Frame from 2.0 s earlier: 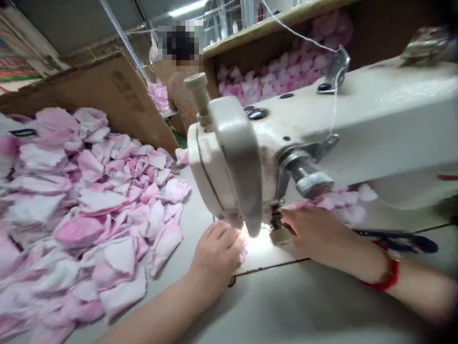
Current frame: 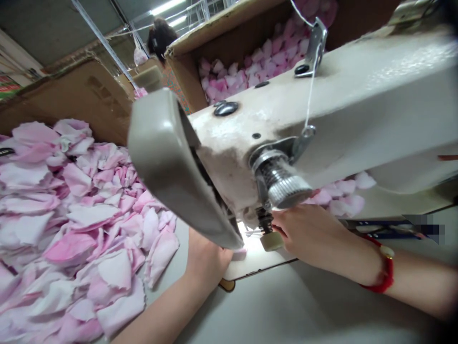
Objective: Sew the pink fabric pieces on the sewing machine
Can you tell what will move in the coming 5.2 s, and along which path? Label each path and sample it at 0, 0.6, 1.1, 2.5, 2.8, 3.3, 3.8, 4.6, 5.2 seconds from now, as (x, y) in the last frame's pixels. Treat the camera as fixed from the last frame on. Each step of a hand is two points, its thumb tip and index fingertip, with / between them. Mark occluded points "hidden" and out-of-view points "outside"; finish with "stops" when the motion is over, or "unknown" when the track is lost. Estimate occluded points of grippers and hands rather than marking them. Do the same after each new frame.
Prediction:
metal tweezers: (253, 232) (259, 271) (258, 279) hidden (251, 245) (253, 255) (259, 246) hidden hidden
pink and white fabric piece: (235, 251) (233, 251) hidden (210, 221) (222, 239) (233, 244) (219, 228) (216, 223) (218, 224)
small pink fabric petal: (240, 254) hidden hidden hidden (236, 245) (240, 251) hidden hidden hidden
left hand: (227, 230)/(231, 229) (220, 240)/(232, 242) (231, 240)/(240, 245) (236, 240)/(240, 238) (228, 245)/(231, 245) (236, 245)/(243, 243) (237, 245)/(243, 244) (235, 241)/(242, 241) (231, 240)/(239, 243)
right hand: (273, 228)/(286, 237) (262, 258)/(256, 254) (261, 263)/(258, 266) (272, 222)/(278, 227) (262, 242)/(270, 247) (262, 255)/(270, 261) (271, 241)/(276, 246) (271, 220)/(278, 227) (271, 219)/(281, 227)

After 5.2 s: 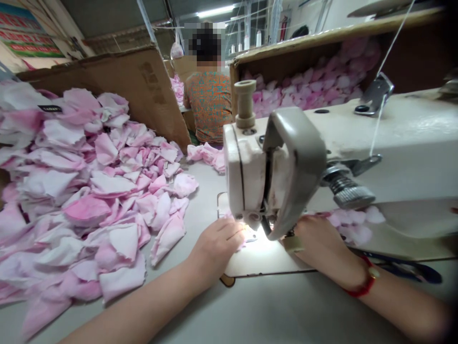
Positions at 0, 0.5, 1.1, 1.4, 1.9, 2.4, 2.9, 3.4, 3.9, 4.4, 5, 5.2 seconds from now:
metal tweezers: hidden hidden (325, 308) (305, 309) (304, 337) (300, 261) (271, 227) (268, 243) (262, 253) (259, 252) hidden hidden
pink and white fabric piece: (230, 220) (229, 220) (234, 247) (234, 247) (234, 247) (238, 243) (242, 236) (239, 242) (228, 228) (226, 226) (244, 244) (244, 244)
small pale pink fabric petal: hidden hidden (263, 274) (246, 305) (258, 323) (269, 253) (250, 244) (247, 246) hidden hidden (246, 247) (245, 246)
left hand: (240, 238)/(245, 243) (238, 252)/(254, 242) (269, 277)/(267, 269) (243, 298)/(251, 280) outside/(265, 313) (238, 276)/(250, 268) (240, 239)/(246, 239) (235, 231)/(237, 236) (246, 248)/(251, 244) (244, 242)/(244, 244) (242, 240)/(245, 241) (241, 236)/(242, 243)

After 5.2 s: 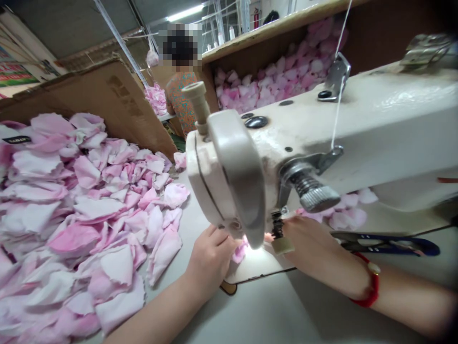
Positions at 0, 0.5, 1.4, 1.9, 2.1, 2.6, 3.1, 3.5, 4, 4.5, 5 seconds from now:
metal tweezers: hidden hidden hidden hidden hidden hidden hidden (253, 246) (254, 258) (260, 285) (258, 269)
pink and white fabric piece: (238, 250) (240, 255) (243, 249) (222, 226) (222, 224) (239, 244) (222, 227) (229, 234) (236, 240) (239, 250) (238, 250)
left hand: (235, 241)/(239, 247) (233, 242)/(240, 244) (239, 244)/(244, 246) (240, 243)/(244, 242) (238, 241)/(242, 243) (239, 239)/(242, 247) (238, 249)/(244, 242) (217, 243)/(236, 238) (239, 250)/(241, 252) (241, 248)/(248, 247) (240, 247)/(247, 245)
right hand: (270, 233)/(278, 245) (270, 235)/(276, 241) (279, 230)/(289, 241) (278, 231)/(285, 241) (280, 230)/(286, 241) (280, 232)/(282, 237) (277, 227)/(287, 238) (269, 242)/(274, 249) (265, 259)/(272, 258) (257, 273)/(243, 259) (265, 261)/(257, 256)

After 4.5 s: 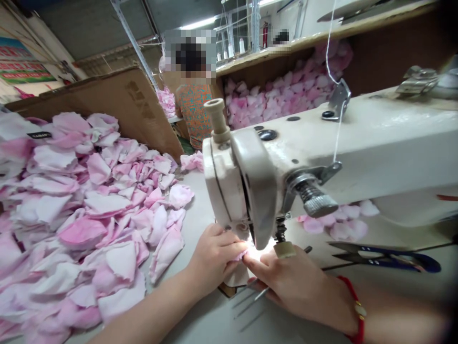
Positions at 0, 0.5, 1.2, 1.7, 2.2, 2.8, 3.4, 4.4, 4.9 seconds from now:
metal tweezers: (260, 290) (259, 274) (260, 275) (259, 274) (252, 294) (258, 297) (259, 280) (255, 293) (261, 303)
pink and white fabric piece: (241, 253) (241, 253) (225, 227) (231, 240) (240, 238) (237, 253) (225, 225) (241, 244) (227, 236)
left hand: (243, 251)/(249, 251) (242, 250)/(249, 249) (239, 246)/(244, 252) (228, 235)/(229, 237) (237, 254)/(238, 255) (240, 257)/(246, 254) (240, 245)/(242, 248) (240, 249)/(242, 247) (247, 260)/(248, 255)
right hand: (257, 278)/(245, 262) (265, 266)/(257, 261) (267, 271)/(245, 252) (268, 269)/(243, 246) (259, 280)/(243, 270) (262, 277)/(243, 258) (266, 265)/(248, 254) (256, 269)/(248, 269) (271, 276)/(261, 283)

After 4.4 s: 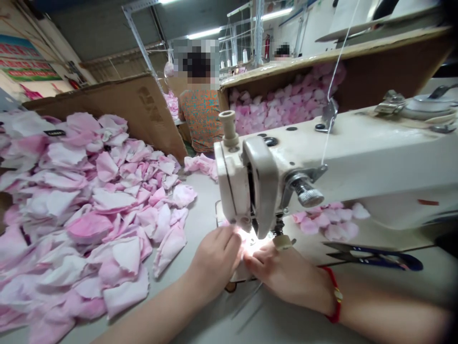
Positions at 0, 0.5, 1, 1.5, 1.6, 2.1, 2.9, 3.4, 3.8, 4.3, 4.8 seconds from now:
metal tweezers: (254, 287) (260, 296) (261, 260) hidden hidden hidden (260, 247) (262, 245) (264, 243) hidden hidden
pink and white fabric piece: (242, 241) (229, 233) (245, 252) (227, 229) (227, 227) (226, 219) (242, 244) (231, 228) (228, 224) (224, 224) (223, 224)
left hand: (241, 245)/(243, 243) (247, 254)/(248, 251) (240, 249)/(250, 246) (241, 250)/(250, 243) (240, 249)/(248, 241) (235, 246)/(243, 243) (243, 246)/(246, 246) (240, 251)/(250, 253) (238, 251)/(250, 247) (244, 248)/(249, 245) (242, 248)/(250, 244)
right hand: (255, 264)/(248, 265) (269, 271)/(260, 277) (274, 259)/(277, 263) (275, 233)/(287, 245) (275, 232)/(287, 245) (276, 230)/(285, 242) (274, 246)/(276, 250) (278, 242)/(285, 250) (278, 239)/(283, 244) (280, 237)/(281, 240) (276, 236)/(286, 245)

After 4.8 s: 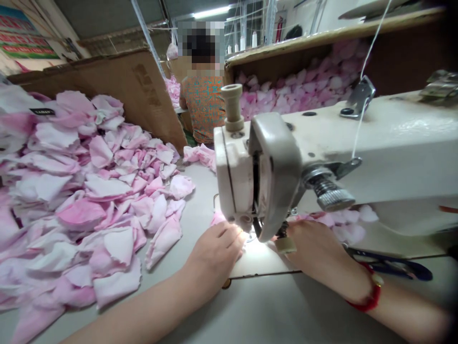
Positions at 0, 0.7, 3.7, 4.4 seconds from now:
metal tweezers: hidden (263, 247) (259, 288) hidden
pink and white fabric piece: (181, 186) (181, 186) (155, 195) (232, 299)
left hand: (239, 246)/(247, 241) (237, 241)/(239, 243) (139, 177)/(147, 185) (221, 287)/(220, 290)
right hand: (276, 234)/(286, 244) (276, 241)/(284, 243) (256, 267)/(249, 259) (262, 333)/(237, 305)

